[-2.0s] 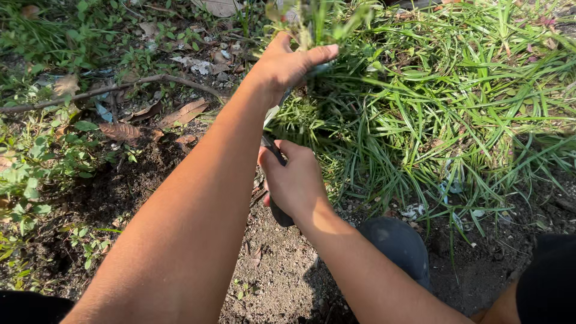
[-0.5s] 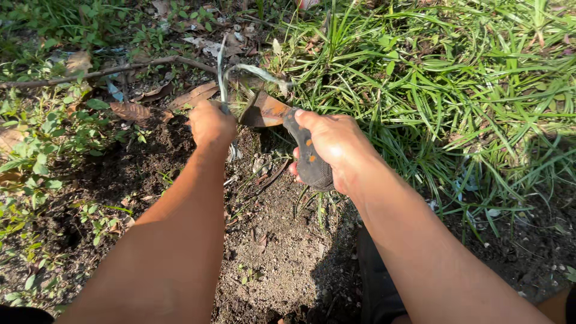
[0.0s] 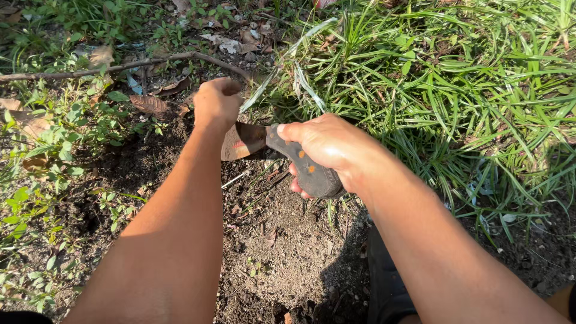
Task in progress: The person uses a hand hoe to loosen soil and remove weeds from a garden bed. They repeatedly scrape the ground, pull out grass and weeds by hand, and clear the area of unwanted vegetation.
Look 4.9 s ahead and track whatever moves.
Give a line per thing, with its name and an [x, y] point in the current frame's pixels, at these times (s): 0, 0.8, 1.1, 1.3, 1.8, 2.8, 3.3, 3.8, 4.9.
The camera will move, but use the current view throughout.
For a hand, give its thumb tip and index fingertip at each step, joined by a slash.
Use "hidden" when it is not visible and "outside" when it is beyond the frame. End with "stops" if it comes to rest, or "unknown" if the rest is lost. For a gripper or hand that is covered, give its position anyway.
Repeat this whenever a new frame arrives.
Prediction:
rusty scraper with black handle: [281, 146] [253, 188] [248, 166] [236, 188] [265, 152] [261, 157] [280, 156] [279, 142] [217, 135]
left hand: [238, 99]/[237, 88] [181, 168]/[175, 165] [181, 162]/[175, 160] [171, 164]/[164, 159] [184, 177]/[174, 161] [139, 191]/[138, 184] [230, 218]/[219, 195] [180, 151]/[175, 154] [125, 114]/[134, 114]
right hand: [282, 130]/[283, 150] [266, 179]/[264, 197] [246, 155]/[257, 172] [235, 176]/[238, 194] [261, 135]/[268, 160] [258, 139]/[265, 158] [270, 142]/[283, 165] [281, 127]/[285, 149] [228, 125]/[235, 144]

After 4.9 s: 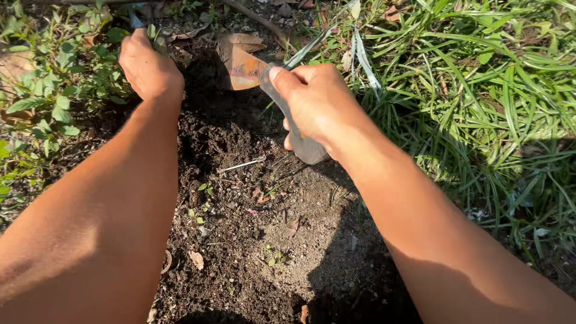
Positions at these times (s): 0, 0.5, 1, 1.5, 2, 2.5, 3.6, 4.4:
rusty scraper with black handle: [272, 88] [260, 88] [289, 84] [263, 102] [263, 86] [239, 127] [249, 95] [232, 81]
bunch of broadleaf weeds: [68, 81] [68, 81] [68, 81] [68, 81] [84, 69] [128, 37] [126, 25] [111, 25]
left hand: [151, 40]/[160, 43] [197, 62]/[197, 55] [152, 76]/[154, 62] [190, 59]/[195, 58] [147, 94]/[141, 81] [155, 75]/[137, 65] [185, 62]/[177, 31] [131, 41]/[115, 49]
right hand: [290, 79]/[289, 102] [258, 84]/[271, 101] [296, 59]/[296, 94] [259, 95]/[279, 92] [271, 70]/[268, 102] [248, 106]/[233, 139] [258, 83]/[254, 112] [232, 68]/[235, 100]

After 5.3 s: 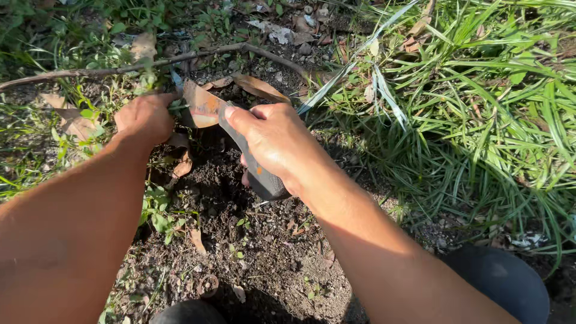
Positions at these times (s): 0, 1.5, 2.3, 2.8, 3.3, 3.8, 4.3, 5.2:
rusty scraper with black handle: [229, 124] [251, 134] [239, 161] [262, 150] [256, 164] [227, 163] [236, 165] [247, 169]
bunch of broadleaf weeds: [144, 95] [131, 149] [130, 170] [135, 169] [132, 154] [143, 164] [130, 162] [155, 164]
left hand: [165, 115]/[174, 97] [189, 138]/[173, 149] [178, 152]/[165, 164] [173, 165]/[162, 166] [176, 153]/[152, 150] [149, 154]/[131, 153] [157, 144]/[137, 158] [161, 178]/[145, 186]
right hand: [231, 110]/[234, 134] [259, 119]/[260, 140] [249, 145]/[249, 164] [247, 139]/[254, 156] [264, 151]/[264, 167] [219, 152]/[225, 169] [238, 148]/[243, 171] [233, 150]/[252, 168]

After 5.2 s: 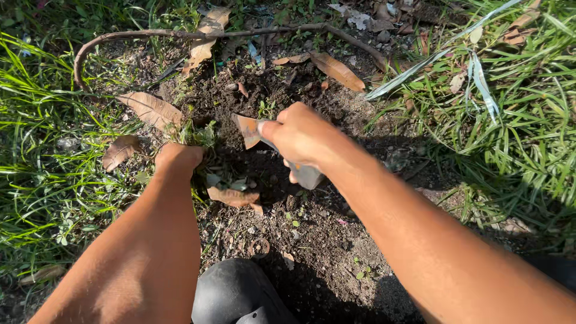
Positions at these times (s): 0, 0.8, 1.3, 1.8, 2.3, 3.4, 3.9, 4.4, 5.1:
rusty scraper with black handle: [272, 142] [331, 128] [350, 122] [374, 97] outside [351, 111] [382, 135] [377, 131] [355, 187]
bunch of broadleaf weeds: [189, 140] [217, 113] [222, 122] [294, 46] outside [519, 14] hidden hidden hidden
left hand: [193, 154]/[179, 161] [223, 105]/[209, 105] [245, 117]/[231, 120] [298, 47]/[276, 52] outside [259, 137]/[233, 124] [267, 164]/[265, 166] [253, 156]/[249, 160] [256, 165]/[250, 162]
right hand: [261, 123]/[277, 143] [337, 117]/[332, 126] [355, 108]/[351, 129] [384, 72]/[372, 100] outside [368, 94]/[354, 121] [380, 121]/[384, 140] [365, 121]/[369, 138] [370, 170]/[356, 193]

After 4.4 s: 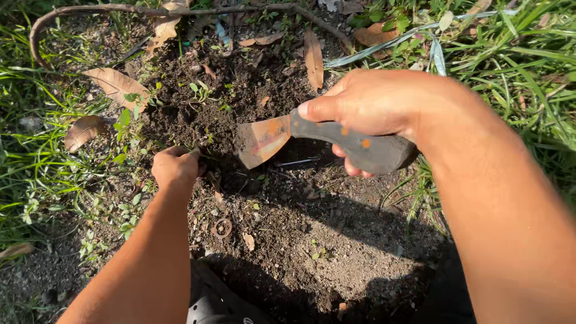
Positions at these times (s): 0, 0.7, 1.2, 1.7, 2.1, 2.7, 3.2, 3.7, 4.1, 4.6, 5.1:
rusty scraper with black handle: [311, 130] [295, 187] [251, 201] [215, 203] [230, 171] [212, 170] [202, 160] [255, 145] [251, 146] [273, 137] [360, 131]
small bunch of weed sprigs: [126, 121] [126, 121] [126, 121] [117, 140] [116, 139] [111, 139] [121, 107] [130, 89] [148, 88] [161, 80] outside
large tan dry leaf: [119, 88] [119, 88] [119, 88] [119, 88] [119, 88] [119, 88] [99, 95] [130, 94] [129, 95] [136, 74] outside
left hand: [203, 149]/[199, 154] [203, 160]/[198, 156] [189, 159]/[183, 160] [153, 165]/[141, 150] [145, 152]/[141, 153] [129, 157]/[119, 152] [140, 108]/[131, 107] [125, 92]/[118, 98] [174, 88]/[146, 97] [184, 85]/[181, 85] [356, 9]/[334, 8]
right hand: [294, 119]/[305, 137] [309, 170]/[297, 193] [265, 188]/[259, 208] [212, 193]/[222, 208] [235, 164]/[246, 185] [208, 160]/[222, 185] [215, 144]/[212, 166] [254, 126]/[259, 154] [249, 130]/[255, 156] [276, 119]/[278, 149] [376, 107]/[357, 135]

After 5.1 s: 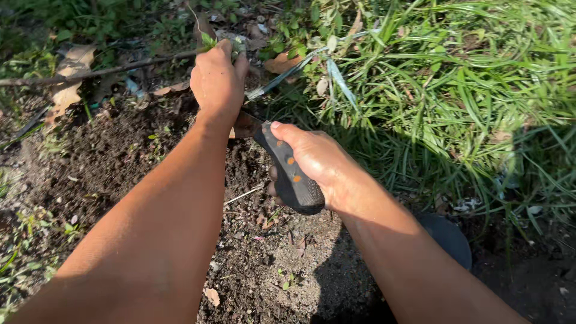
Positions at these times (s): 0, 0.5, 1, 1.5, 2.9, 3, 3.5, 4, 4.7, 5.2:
rusty scraper with black handle: [270, 144] [280, 111] [182, 163] [139, 198] [180, 223] [173, 229] [164, 202] [133, 258] [117, 269] [119, 253]
small bunch of weed sprigs: [223, 45] [302, 34] hidden hidden hidden hidden hidden hidden hidden hidden
large tan dry leaf: [205, 31] [286, 14] [244, 68] stops
left hand: [249, 56]/[232, 58] [307, 30]/[295, 20] [114, 205]/[104, 196] [115, 234]/[100, 231] [103, 257]/[98, 278] [102, 243]/[95, 263] [84, 233]/[79, 247] [50, 290]/[52, 293] [40, 297]/[41, 297] outside
right hand: [275, 123]/[270, 148] [295, 90]/[279, 111] [187, 186]/[196, 169] [131, 204]/[144, 206] [170, 221]/[179, 226] [174, 223]/[183, 226] [161, 195]/[168, 206] [116, 260]/[136, 266] [100, 267]/[122, 276] [92, 255]/[114, 266]

